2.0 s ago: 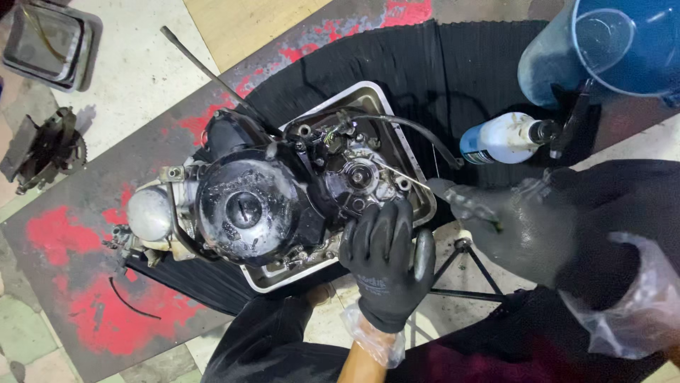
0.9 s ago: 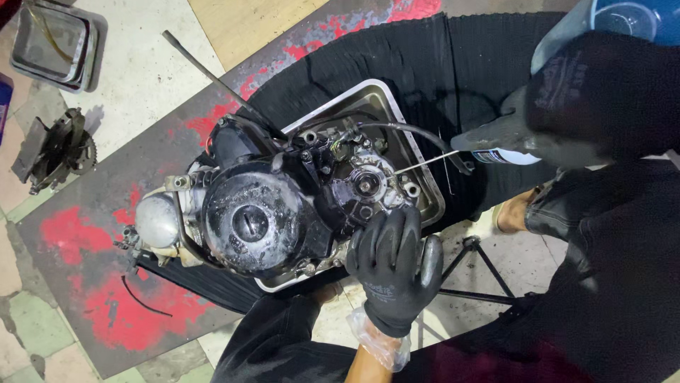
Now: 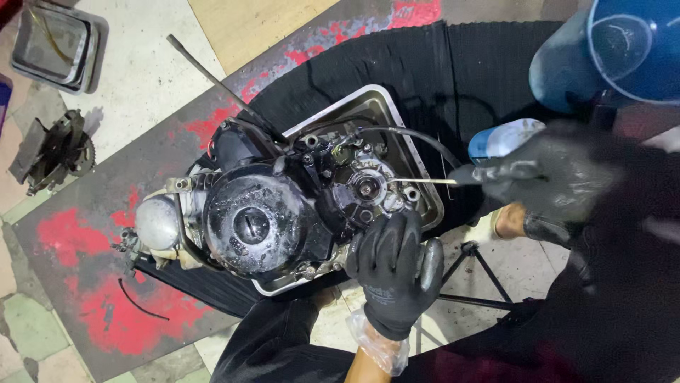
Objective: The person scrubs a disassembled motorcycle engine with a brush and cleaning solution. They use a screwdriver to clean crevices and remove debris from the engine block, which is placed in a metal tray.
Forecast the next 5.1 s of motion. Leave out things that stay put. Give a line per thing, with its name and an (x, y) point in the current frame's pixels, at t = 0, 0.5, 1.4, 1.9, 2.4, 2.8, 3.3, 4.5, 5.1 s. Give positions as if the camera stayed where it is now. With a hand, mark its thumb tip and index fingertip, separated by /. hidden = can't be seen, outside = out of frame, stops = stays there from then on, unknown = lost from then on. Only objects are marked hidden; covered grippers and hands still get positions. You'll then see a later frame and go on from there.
thin metal screwdriver: (440, 182) (440, 178) (421, 170) (424, 170) (424, 164) (420, 161) (400, 171) (397, 181) (398, 182)
right hand: (498, 199)/(494, 197) (508, 196)/(481, 177) (487, 197)/(447, 160) (481, 191)/(446, 164) (472, 194)/(446, 162) (473, 193)/(446, 161) (434, 200)/(414, 168) (427, 214)/(413, 196) (425, 215)/(412, 202)

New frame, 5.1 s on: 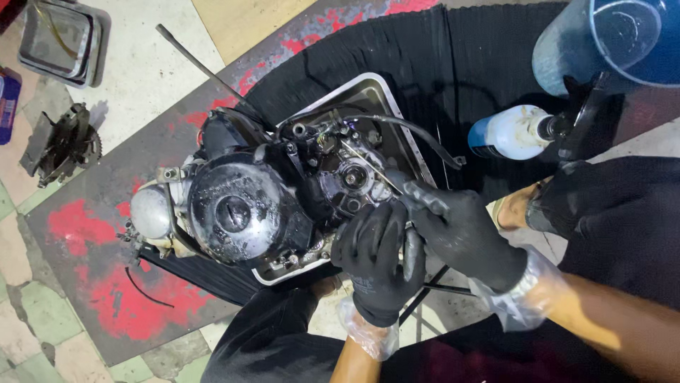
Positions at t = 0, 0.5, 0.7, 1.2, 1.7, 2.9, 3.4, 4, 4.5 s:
thin metal screwdriver: (387, 178) (386, 187) (387, 186) (385, 177) (384, 163) (359, 157) (368, 164) (374, 125) (386, 161)
right hand: (413, 210)/(401, 197) (413, 214)/(404, 206) (415, 216)/(407, 215) (411, 207)/(398, 186) (416, 201)/(395, 160) (393, 169)/(369, 142) (422, 185)/(376, 156) (403, 148)/(390, 136) (405, 171)/(398, 159)

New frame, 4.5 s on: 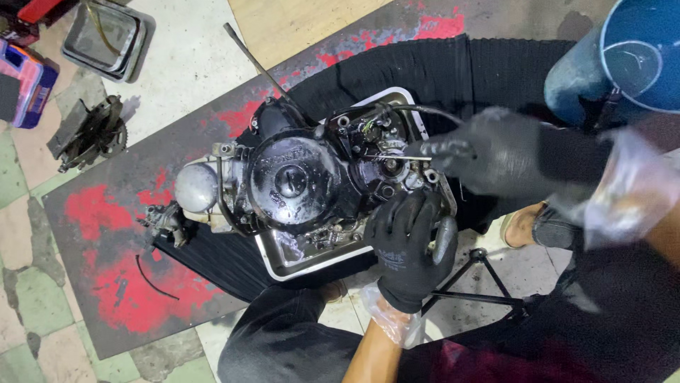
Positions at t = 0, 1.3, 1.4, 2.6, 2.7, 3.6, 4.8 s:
thin metal screwdriver: (418, 159) (419, 162) (424, 149) (404, 157) (403, 156) (423, 199) (427, 187)
left hand: (450, 222)/(436, 194) (451, 222)/(435, 192) (452, 221)/(437, 194) (450, 224)/(436, 198) (449, 223)/(435, 197) (445, 237)/(433, 209) (437, 239)/(417, 208)
right hand: (436, 167)/(427, 160) (444, 179)/(425, 165) (480, 147)/(438, 150) (427, 157)/(421, 155) (425, 155)/(414, 152) (460, 241)/(431, 188) (477, 184)/(445, 159)

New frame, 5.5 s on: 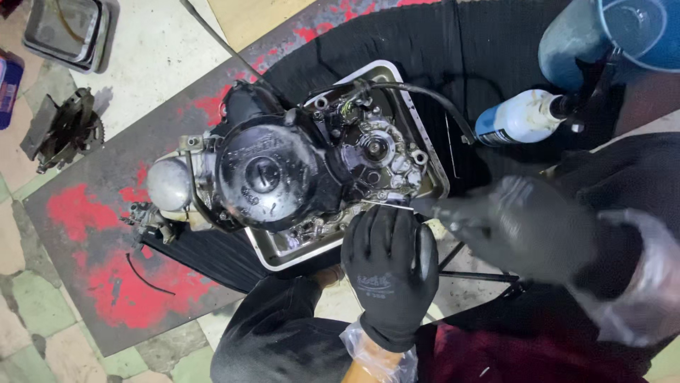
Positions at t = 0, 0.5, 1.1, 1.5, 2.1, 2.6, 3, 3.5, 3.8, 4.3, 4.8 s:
thin metal screwdriver: (408, 209) (404, 209) (415, 210) (407, 207) (398, 204) (401, 204) (400, 203) (406, 209) (402, 203) (394, 181) (390, 181)
right hand: (466, 233)/(433, 204) (438, 229)/(406, 198) (456, 233)/(425, 204) (466, 238)/(419, 198) (459, 243)/(415, 205) (447, 237)/(412, 204) (445, 231)/(414, 202) (447, 234)/(420, 212) (447, 235)/(420, 207) (440, 197)/(427, 176) (426, 180)/(413, 167)

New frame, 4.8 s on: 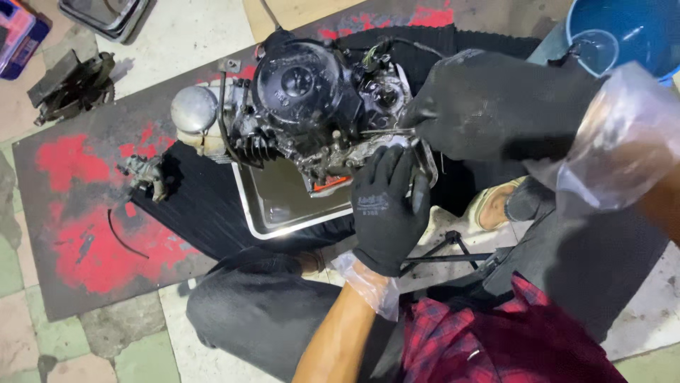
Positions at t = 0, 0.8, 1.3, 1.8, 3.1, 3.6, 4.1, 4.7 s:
thin metal screwdriver: (402, 130) (386, 116) (402, 124) (400, 118) (408, 131) (402, 145) (389, 139) (393, 140)
right hand: (433, 126)/(421, 125) (426, 128)/(412, 121) (433, 127)/(417, 118) (433, 114)/(416, 100) (421, 140)/(415, 135) (422, 158)/(409, 137) (422, 154)/(406, 135) (436, 163)/(411, 138)

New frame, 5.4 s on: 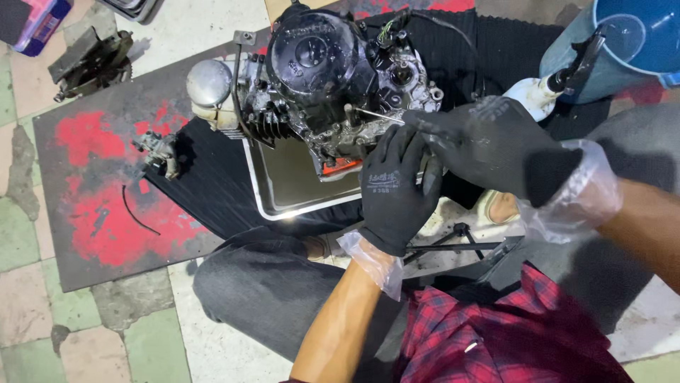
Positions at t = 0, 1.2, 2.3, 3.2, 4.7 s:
thin metal screwdriver: (398, 121) (396, 118) (405, 135) (342, 185) (354, 170)
left hand: (438, 164)/(424, 133) (437, 164)/(422, 130) (432, 169)/(420, 148) (342, 212)/(332, 197) (376, 220)/(348, 182)
right hand: (434, 146)/(410, 119) (432, 143)/(407, 113) (428, 151)/(411, 132) (393, 135)/(387, 103) (379, 119)/(391, 75)

